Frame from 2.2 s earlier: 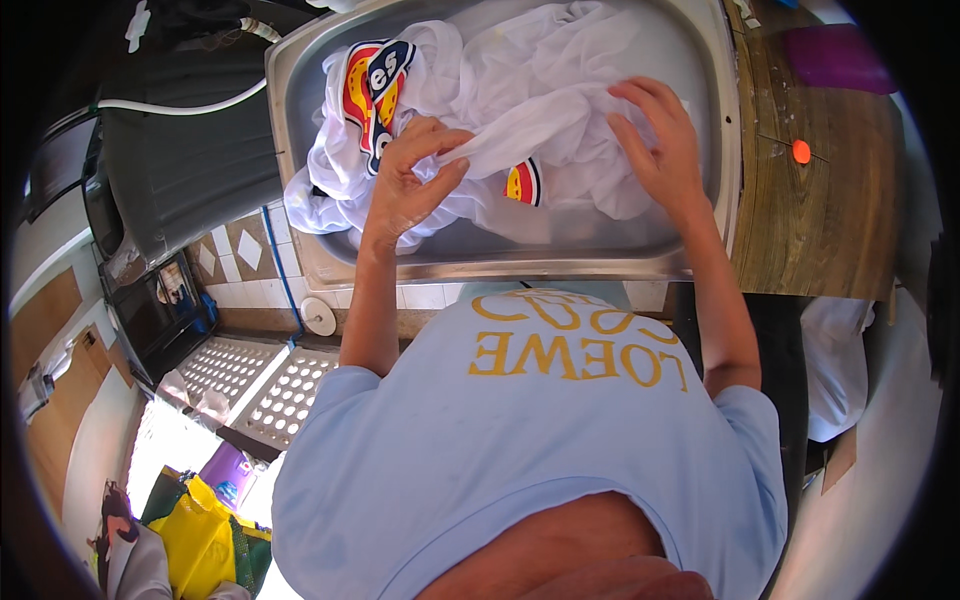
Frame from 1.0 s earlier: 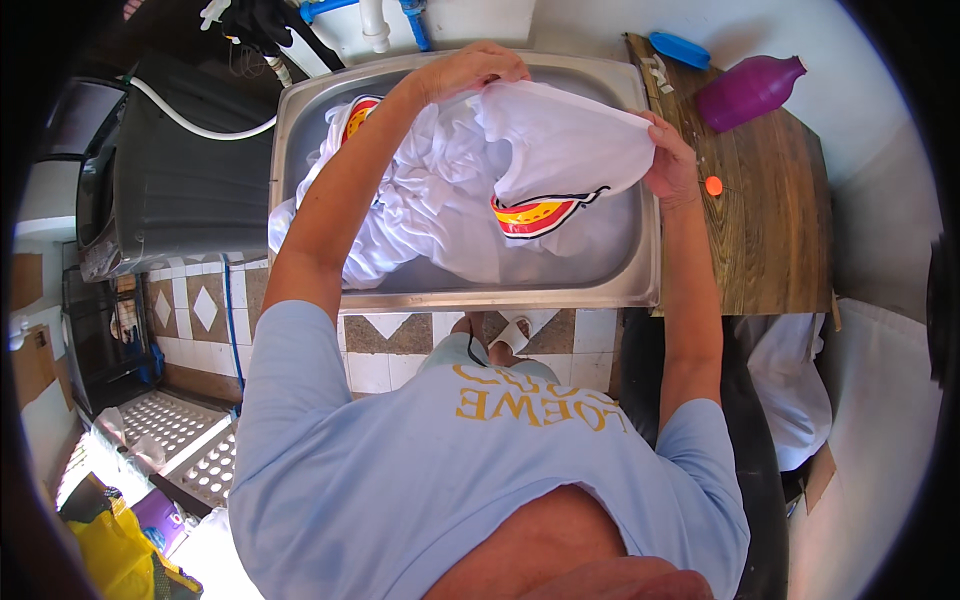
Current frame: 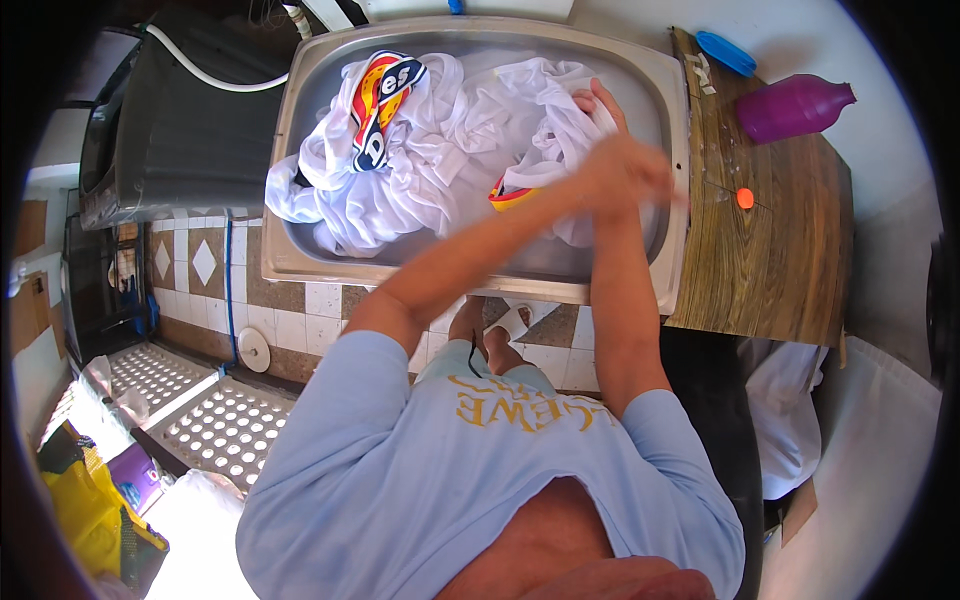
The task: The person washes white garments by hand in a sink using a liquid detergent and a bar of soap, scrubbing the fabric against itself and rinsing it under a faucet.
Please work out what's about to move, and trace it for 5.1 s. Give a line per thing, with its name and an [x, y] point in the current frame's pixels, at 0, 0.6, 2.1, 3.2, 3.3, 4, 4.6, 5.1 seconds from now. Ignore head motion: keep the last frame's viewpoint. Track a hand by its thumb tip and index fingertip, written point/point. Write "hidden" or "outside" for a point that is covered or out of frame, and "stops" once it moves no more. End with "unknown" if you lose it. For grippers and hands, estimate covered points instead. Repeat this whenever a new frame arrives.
white T-shirt with colorful logo: [552, 142] [549, 150] [576, 148] [580, 137] [577, 140] [543, 166] [538, 180] [537, 151]
left hand: [666, 181]/[646, 180] [591, 45]/[559, 63] [619, 15]/[585, 24] [562, 61]/[579, 77] [562, 61]/[577, 79] [599, 95]/[594, 95] [588, 87]/[576, 92] [565, 58]/[562, 68]
right hand: [598, 108]/[570, 94] [607, 92]/[583, 92] [607, 68]/[579, 74] [658, 78]/[639, 74] [658, 77]/[638, 74] [605, 85]/[580, 82] [597, 94]/[576, 92] [600, 60]/[571, 59]

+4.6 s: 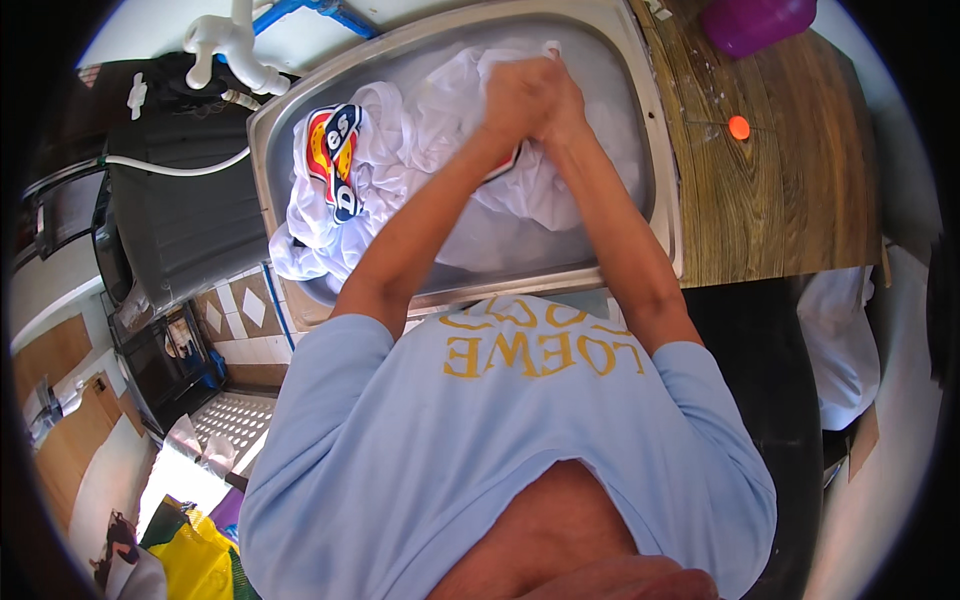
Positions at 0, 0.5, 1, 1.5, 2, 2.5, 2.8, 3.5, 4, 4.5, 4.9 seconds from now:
white T-shirt with colorful logo: [518, 168] [505, 142] [513, 165] [491, 144] [482, 153] [485, 146] [503, 157] [498, 146] [510, 130] [517, 166] [516, 139]
left hand: [535, 58]/[526, 66] [494, 42]/[496, 51] [558, 57]/[550, 64] [387, 76]/[426, 71] [354, 99]/[386, 73] [392, 108]/[418, 108] [451, 112]/[445, 81] [432, 116]/[433, 99] [621, 113]/[592, 123] [542, 59]/[535, 69] [454, 18]/[486, 44]
right hand: [552, 58]/[530, 63] [538, 24]/[510, 32] [564, 53]/[523, 52] [446, 26]/[430, 57] [492, 102]/[473, 106] [514, 93]/[521, 92] [531, 94]/[526, 95] [537, 65]/[527, 68] [568, 64]/[548, 60] [523, 51]/[504, 52] [543, 45]/[540, 62]

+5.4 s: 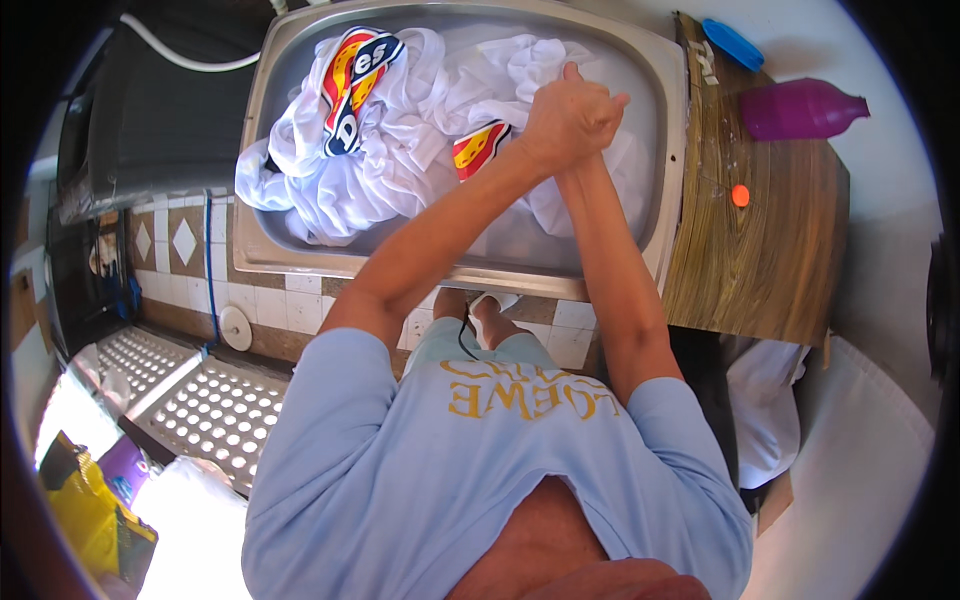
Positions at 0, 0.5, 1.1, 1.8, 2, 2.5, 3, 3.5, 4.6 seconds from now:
white T-shirt with colorful logo: [518, 112] [532, 143] [502, 153] [490, 155] [507, 152] [471, 158] [484, 161] [495, 148] [545, 143]
left hand: [623, 114]/[602, 115] [497, 62]/[502, 64] [342, 83]/[366, 82] [365, 132]/[369, 117] [375, 173]/[379, 153] [390, 195]/[392, 180] [390, 174]/[394, 163] [424, 104]/[430, 105] [559, 65]/[539, 55]
right hand: [582, 77]/[550, 66] [526, 7]/[524, 47] [509, 42]/[520, 72] [597, 137]/[594, 134] [645, 139]/[645, 139] [538, 143]/[526, 125] [526, 143]/[528, 137] [559, 108]/[559, 118] [616, 91]/[612, 99]

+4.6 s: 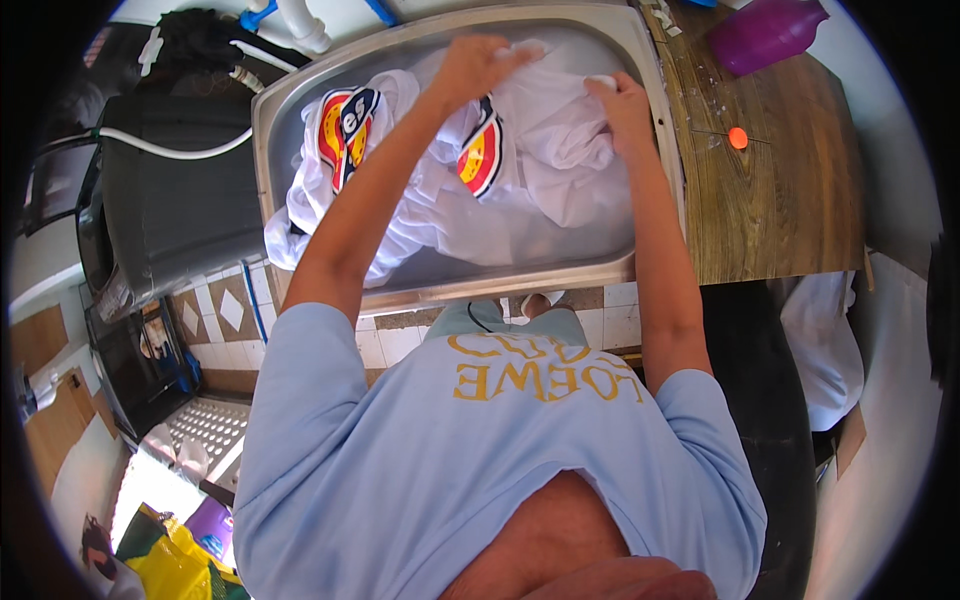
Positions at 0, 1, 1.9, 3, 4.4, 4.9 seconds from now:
white T-shirt with colorful logo: [540, 142] [519, 161] [526, 153] [508, 151] [480, 150] [476, 161]
left hand: [529, 66]/[508, 61] [564, 55]/[550, 68] [454, 90]/[454, 90] [493, 88]/[498, 87] [351, 123]/[384, 117] [311, 183]/[343, 146]
right hand: [590, 74]/[590, 82] [556, 60]/[534, 61] [596, 41]/[594, 76] [505, 56]/[533, 81] [585, 143]/[608, 149] [574, 134]/[585, 145]

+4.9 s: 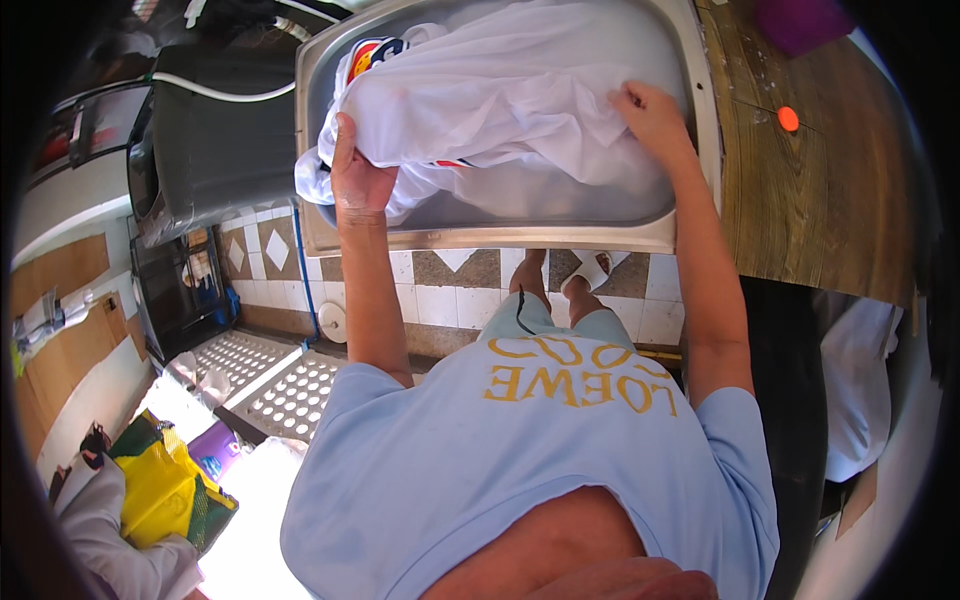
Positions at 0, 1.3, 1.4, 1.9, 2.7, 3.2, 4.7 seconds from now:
white T-shirt with colorful logo: [502, 108] [508, 97] [512, 90] [527, 95] [508, 99] [515, 90] [499, 100]
left hand: [334, 114]/[371, 85] [339, 112]/[356, 85] [332, 113]/[352, 85] [335, 111]/[351, 85] [331, 111]/[351, 81] [330, 112]/[353, 80] [311, 117]/[356, 66]
right hand: [613, 96]/[626, 110] [733, 41]/[691, 17] [735, 43]/[689, 16] [736, 41]/[670, 9] [756, 46]/[692, 17] [772, 59]/[696, 15] [693, 4]/[641, 6]

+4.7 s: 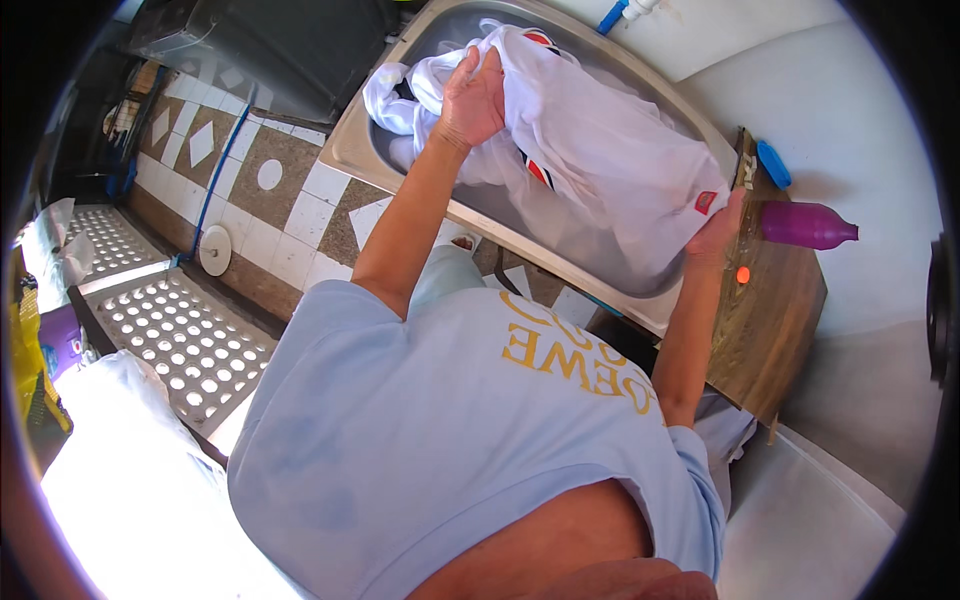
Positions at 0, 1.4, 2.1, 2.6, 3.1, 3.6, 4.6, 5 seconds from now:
white T-shirt with colorful logo: [600, 157] [606, 149] [625, 164] [621, 145] [624, 180] [594, 198] [612, 162] [622, 166]
left hand: [468, 45]/[520, 41] [619, 84]/[618, 55] [623, 117]/[622, 77] [709, 196]/[686, 188] [681, 128]/[662, 130] [633, 153]/[632, 142] [685, 185]/[682, 181] [706, 218]/[686, 211]
right hand: [749, 191]/[712, 163] [658, 148]/[646, 133] [687, 135]/[680, 128] [685, 141]/[659, 124] [699, 162]/[665, 149] [644, 172]/[658, 172] [675, 184]/[668, 165] [679, 188]/[664, 168]

